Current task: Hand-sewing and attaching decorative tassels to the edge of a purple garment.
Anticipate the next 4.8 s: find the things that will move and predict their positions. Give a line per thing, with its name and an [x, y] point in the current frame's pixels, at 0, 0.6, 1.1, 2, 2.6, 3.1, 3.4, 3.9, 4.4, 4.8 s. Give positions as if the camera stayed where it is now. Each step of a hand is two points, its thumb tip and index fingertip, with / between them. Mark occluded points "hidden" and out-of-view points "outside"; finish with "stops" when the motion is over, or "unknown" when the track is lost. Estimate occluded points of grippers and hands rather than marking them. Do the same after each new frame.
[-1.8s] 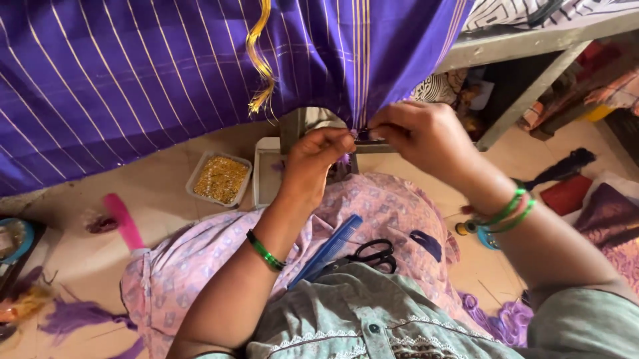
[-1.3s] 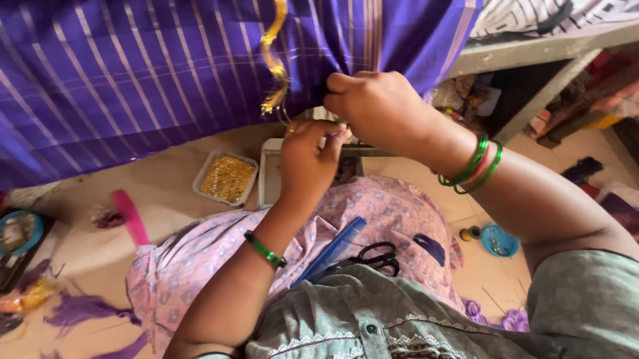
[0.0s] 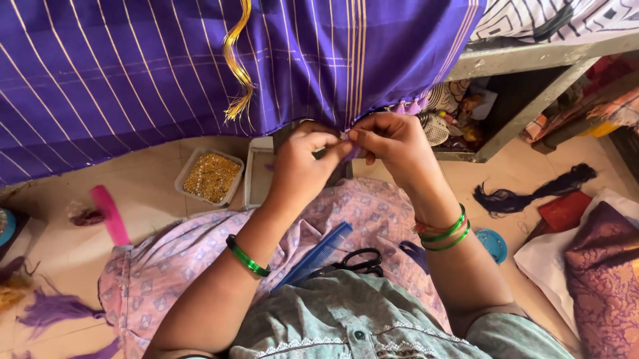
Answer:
purple striped garment: [230, 70] [225, 70] [215, 69] [223, 64] [233, 68] [232, 65] [227, 65] [220, 64] stops
lilac thread bundle: [349, 152] [345, 135] [344, 149] [345, 141] [350, 143] [346, 142] [338, 144] [337, 147] [329, 145] [335, 149]
left hand: [346, 143]/[339, 145] [351, 145]/[347, 145] [341, 142]/[339, 140] [341, 155]/[341, 153] [349, 159]/[351, 144] [331, 133]/[329, 129] [323, 135]/[319, 134] [318, 125]/[313, 126] [347, 135]/[350, 128] [334, 132]/[333, 132]
right hand: [357, 133]/[352, 132] [352, 137]/[364, 137] [365, 136]/[357, 114] [369, 119]/[361, 115] [363, 150]/[364, 144] [365, 137]/[366, 129] [371, 130]/[362, 123] [375, 142]/[355, 131] [367, 130]/[361, 125] [349, 134]/[336, 122]

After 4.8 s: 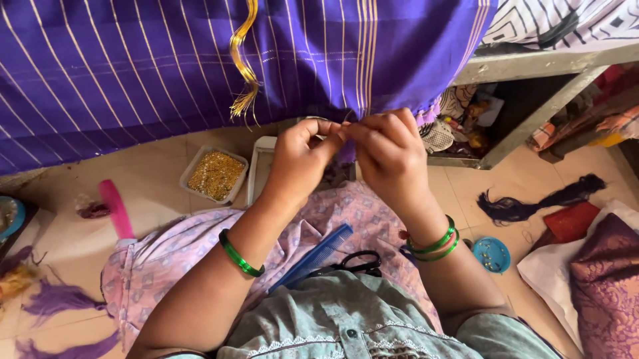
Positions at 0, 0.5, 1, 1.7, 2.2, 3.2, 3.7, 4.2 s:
black-handled scissors: [351, 265] [351, 265] [351, 265] [351, 265] [351, 265] [363, 249] [411, 187] [407, 176]
purple striped garment: [238, 65] [248, 58] [257, 55] [259, 96] [172, 119] [260, 74] [243, 69] [250, 62]
lilac thread bundle: [346, 152] [353, 162] [366, 151] [348, 138] [352, 123] [358, 126] [349, 120] [350, 123]
left hand: [346, 134]/[345, 135] [360, 142]/[357, 142] [350, 128]/[341, 132] [338, 133]/[338, 127] [344, 108]/[340, 117] [340, 124]/[343, 126] [339, 117]/[335, 118] [336, 120]/[333, 122]
right hand: [361, 137]/[349, 124] [370, 158]/[368, 135] [397, 137]/[403, 136] [369, 153]/[374, 153] [351, 227]/[345, 224] [398, 251]/[380, 245] [438, 243]/[431, 233] [424, 224]/[431, 218]

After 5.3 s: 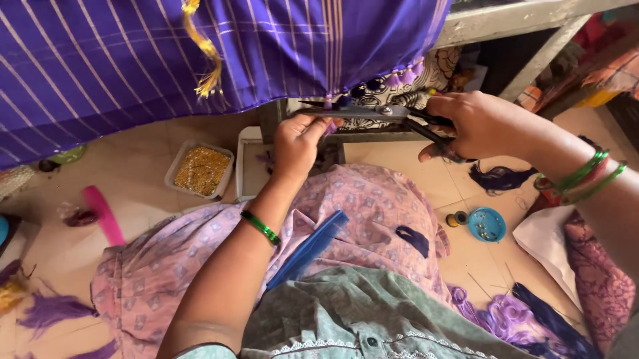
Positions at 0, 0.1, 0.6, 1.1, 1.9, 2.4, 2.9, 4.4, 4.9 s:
black-handled scissors: [391, 112] [390, 113] [398, 177] [378, 251] stops
purple striped garment: [212, 56] [208, 58] [194, 54] [194, 54] [251, 45] [217, 56] [100, 111] stops
lilac thread bundle: [330, 127] [331, 128] [297, 144] [286, 142] [402, 169] [357, 186] [346, 183] hidden [218, 210]
sewing needle: hidden hidden hidden [301, 163] hidden hidden [367, 161] hidden hidden
left hand: [328, 117]/[336, 115] [328, 117]/[337, 116] [292, 132]/[301, 132] [274, 128]/[284, 128] [344, 83]/[354, 92] [345, 93]/[348, 97] [368, 170]/[373, 165] [320, 206]/[321, 200] [213, 200]/[217, 198]
right hand: [424, 161]/[435, 122] [422, 162]/[425, 116] [418, 208]/[425, 189] [310, 173]/[300, 165] [415, 170]/[411, 160] [370, 187]/[365, 167] [374, 161]/[375, 156] [317, 190]/[319, 186] [328, 244]/[325, 239]

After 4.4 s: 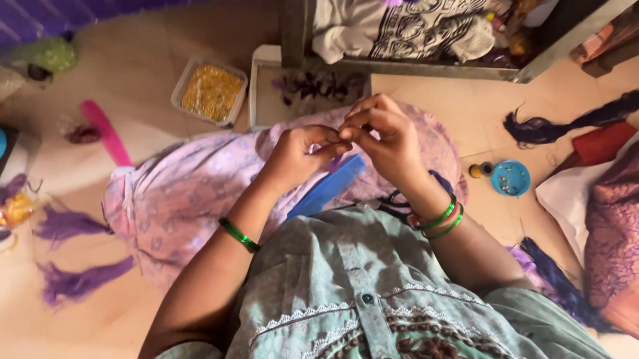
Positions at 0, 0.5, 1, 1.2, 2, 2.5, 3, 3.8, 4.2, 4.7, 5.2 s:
blue comb: [327, 186] [324, 203] [391, 133] [475, 130] [394, 144] [439, 119] [348, 202] stops
purple striped garment: [80, 14] [80, 14] [80, 14] [80, 14] [80, 14] [80, 14] [80, 14] [80, 14] [80, 14] outside outside
lilac thread bundle: hidden [229, 145] [238, 141] [266, 138] [360, 128] [363, 131] [375, 132] [402, 136] [402, 126] [363, 82] [369, 74]
left hand: [341, 151]/[343, 145] [223, 133]/[228, 131] [236, 132]/[236, 128] [284, 110]/[281, 106] [349, 138]/[351, 134] [350, 138]/[350, 133] [381, 138]/[381, 127] [394, 155]/[399, 153] [385, 128]/[382, 103] [351, 43]/[355, 49] [355, 52]/[361, 54]
right hand: [343, 133]/[346, 129] [344, 192]/[341, 187] [419, 146]/[419, 136] [478, 133]/[483, 132] [413, 159]/[417, 153] [460, 140]/[467, 139] [394, 136]/[393, 125] [428, 104]/[425, 102] [427, 93]/[427, 91] [376, 54]/[372, 65] [388, 59]/[379, 59]

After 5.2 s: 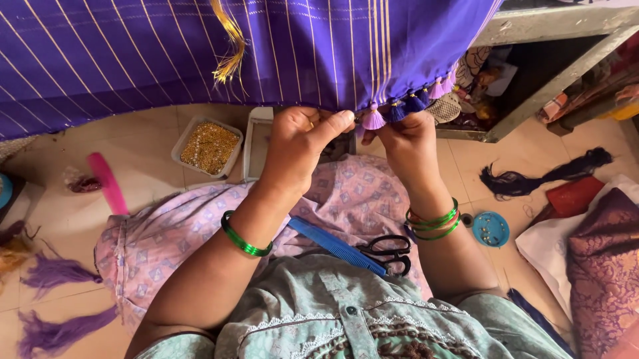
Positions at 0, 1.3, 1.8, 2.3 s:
lilac thread bundle: [358, 132] [338, 145] [337, 134] [355, 122]
sewing needle: hidden hidden [355, 115] [382, 95]
left hand: [346, 116]/[351, 118] [344, 104]/[350, 127] [342, 107]/[350, 113] [346, 107]/[357, 104]
right hand: [373, 120]/[366, 120] [418, 99]/[425, 92] [376, 104]/[378, 102] [400, 82]/[400, 85]

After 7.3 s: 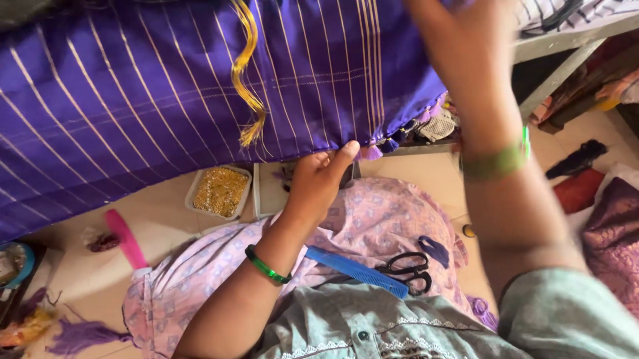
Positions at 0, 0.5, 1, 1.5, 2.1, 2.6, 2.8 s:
purple striped garment: [225, 90] [246, 96] [244, 99] [250, 102] [247, 99] [252, 99] [245, 103]
left hand: [352, 145]/[344, 173] [351, 150]/[353, 147] [350, 136]/[354, 142] [352, 149]/[358, 147] [349, 154]/[362, 158] [338, 157]/[344, 157] [350, 146]/[355, 152]
right hand: outside [363, 127]/[352, 135] [363, 172]/[346, 176] [375, 191]/[360, 195] [354, 188]/[351, 181] [358, 149]/[351, 153] [357, 161]/[355, 158]

